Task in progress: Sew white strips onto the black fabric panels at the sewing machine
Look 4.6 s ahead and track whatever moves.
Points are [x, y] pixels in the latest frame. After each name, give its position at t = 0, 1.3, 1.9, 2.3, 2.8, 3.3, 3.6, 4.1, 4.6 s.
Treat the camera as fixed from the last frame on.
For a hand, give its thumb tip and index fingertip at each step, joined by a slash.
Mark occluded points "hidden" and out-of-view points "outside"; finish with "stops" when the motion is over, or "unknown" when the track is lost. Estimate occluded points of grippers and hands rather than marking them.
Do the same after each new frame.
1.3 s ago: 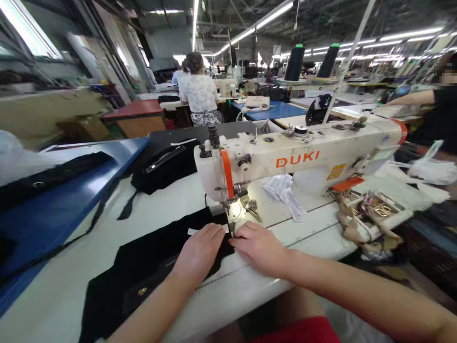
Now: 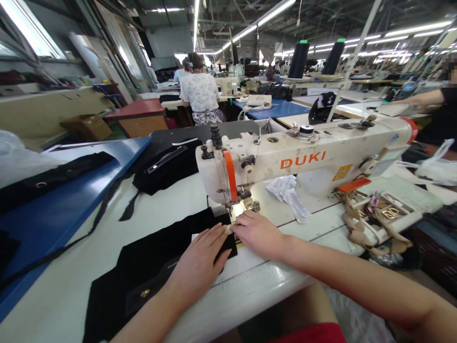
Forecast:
black fabric panel: [154, 270] [170, 240] [170, 238] [169, 238] [129, 284] [125, 130] [162, 158] [161, 165] [161, 165]
white label strip: [211, 233] [213, 216] [213, 215] [204, 229] [192, 251] [162, 123] [181, 142] stops
left hand: [230, 250]/[231, 231] [231, 233]/[233, 217] [230, 230]/[233, 215] [228, 225]/[228, 211] [152, 318]/[169, 275] [150, 151]/[151, 143] [170, 178]/[161, 163] outside outside
right hand: [236, 233]/[235, 234] [237, 220]/[237, 222] [237, 221]/[237, 222] [238, 220]/[239, 224] [237, 231]/[232, 233] [236, 231]/[228, 234] [237, 232]/[228, 236] [235, 238]/[229, 241] [236, 236]/[229, 241]

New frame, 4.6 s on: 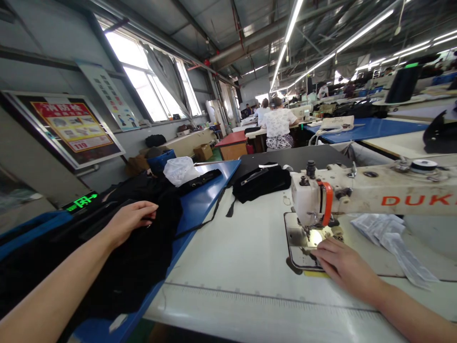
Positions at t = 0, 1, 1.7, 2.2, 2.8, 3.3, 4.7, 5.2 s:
black fabric panel: [129, 233] [128, 232] [242, 256] [248, 250] stops
white label strip: hidden hidden hidden hidden [422, 251] [317, 262] [291, 249] [295, 247]
white label strip: hidden hidden hidden hidden hidden [317, 264] [267, 249] [292, 257]
left hand: [161, 206]/[161, 213] [160, 234]/[158, 237] [268, 241]/[271, 245] [286, 267]/[294, 248] [286, 267]/[293, 246] [333, 268]/[333, 276] [267, 249]/[273, 257] [287, 251]/[299, 245]
right hand: [318, 255]/[310, 257] [320, 256]/[310, 257] [320, 254]/[314, 256] [397, 234]/[386, 230] [417, 236]/[414, 241] [322, 286]/[326, 293] [299, 237]/[305, 244] [295, 238]/[300, 242]

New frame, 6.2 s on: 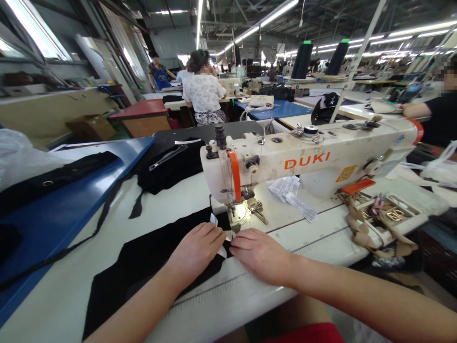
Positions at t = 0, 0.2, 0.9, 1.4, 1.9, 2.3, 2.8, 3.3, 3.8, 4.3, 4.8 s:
black fabric panel: [154, 267] [154, 267] [154, 267] [155, 267] [166, 251] [167, 246] [168, 244] [168, 240] [150, 269] [127, 206] [146, 187]
white label strip: [223, 234] [221, 231] [222, 230] [219, 231] [215, 219] [214, 217] [214, 218] [213, 213] [203, 236] hidden hidden
white label strip: [217, 239] [214, 232] [216, 232] [220, 248] [224, 233] [225, 231] [226, 231] [226, 220] [162, 285] [87, 214] outside
left hand: [218, 237]/[227, 235] [214, 233]/[222, 231] [216, 235]/[225, 232] [214, 241]/[226, 232] [216, 232]/[231, 218] [215, 230]/[232, 215] [216, 230]/[231, 215] [218, 220]/[229, 209] [158, 285]/[173, 261] [94, 212]/[108, 208] unknown
right hand: [234, 260]/[230, 255] [235, 257]/[230, 255] [235, 256]/[230, 255] [233, 239]/[233, 237] [239, 224]/[239, 225] [239, 220]/[239, 222] [239, 224]/[240, 226] [240, 222]/[241, 225] [238, 233]/[235, 236] [238, 237]/[234, 242] [238, 235]/[233, 242]

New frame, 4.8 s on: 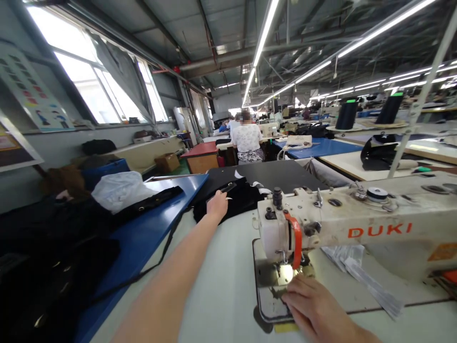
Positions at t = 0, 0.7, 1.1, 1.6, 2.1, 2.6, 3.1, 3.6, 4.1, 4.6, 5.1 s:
black fabric panel: [210, 223] [228, 203] stops
white label strip: [121, 267] outside outside outside [248, 312] [256, 300] [264, 283] [269, 291] [269, 284] [272, 284] [259, 280]
black fabric panel: hidden outside [49, 299] outside [208, 334] [213, 310] stops
right hand: [292, 301]/[286, 309] [292, 313]/[283, 319] [291, 312]/[282, 317] [268, 331]/[257, 324] [282, 319]/[266, 289] [289, 333]/[276, 317] [289, 331]/[277, 315] [290, 330]/[277, 316] [290, 335]/[279, 321] stops

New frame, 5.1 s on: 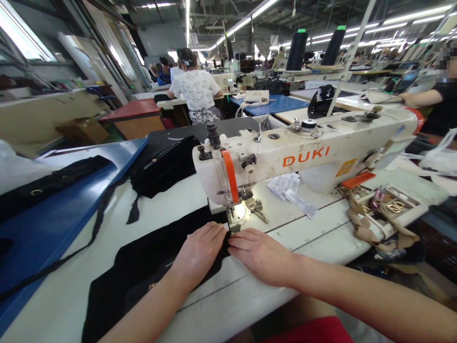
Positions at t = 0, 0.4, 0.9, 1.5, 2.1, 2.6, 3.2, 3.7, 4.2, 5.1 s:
white label strip: [208, 231] [208, 231] [208, 232] [212, 221] [211, 220] [211, 217] [206, 232] [183, 262] [172, 125] [194, 139]
black fabric panel: [150, 269] [150, 269] [152, 273] [165, 256] [167, 247] [167, 246] [155, 266] [132, 291] [158, 150] [158, 164]
left hand: [219, 237]/[227, 234] [219, 238]/[228, 234] [222, 248]/[228, 231] [230, 235]/[234, 219] [230, 233]/[234, 217] [230, 230]/[233, 215] [221, 247]/[227, 228] [122, 315]/[145, 284] [116, 160]/[114, 150] unknown
right hand: [236, 260]/[227, 253] [237, 259]/[227, 254] [235, 236]/[231, 234] [240, 222]/[238, 223] [239, 224]/[238, 224] [239, 222]/[239, 224] [243, 226]/[239, 227] [242, 238]/[235, 242] [240, 238]/[236, 245] [241, 244]/[234, 253]

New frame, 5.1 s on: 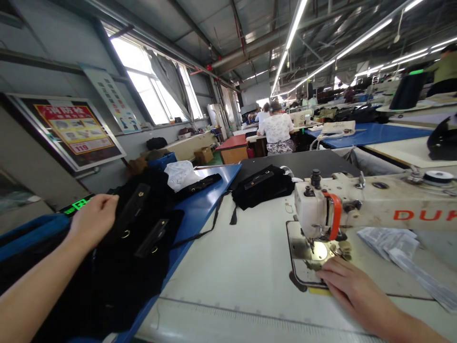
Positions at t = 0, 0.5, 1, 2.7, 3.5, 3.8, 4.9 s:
black fabric panel: [134, 210] [227, 246] [271, 271] [271, 264] stops
white label strip: hidden hidden hidden hidden [314, 287] [299, 296] [305, 256]
left hand: [118, 199]/[120, 205] [201, 257]/[199, 255] [281, 277]/[277, 259] [285, 270]/[288, 248] [314, 280]/[316, 276] [307, 279]/[305, 252] [310, 265]/[313, 262]
right hand: [327, 280]/[317, 285] [326, 276]/[318, 281] [326, 276]/[318, 275] unknown

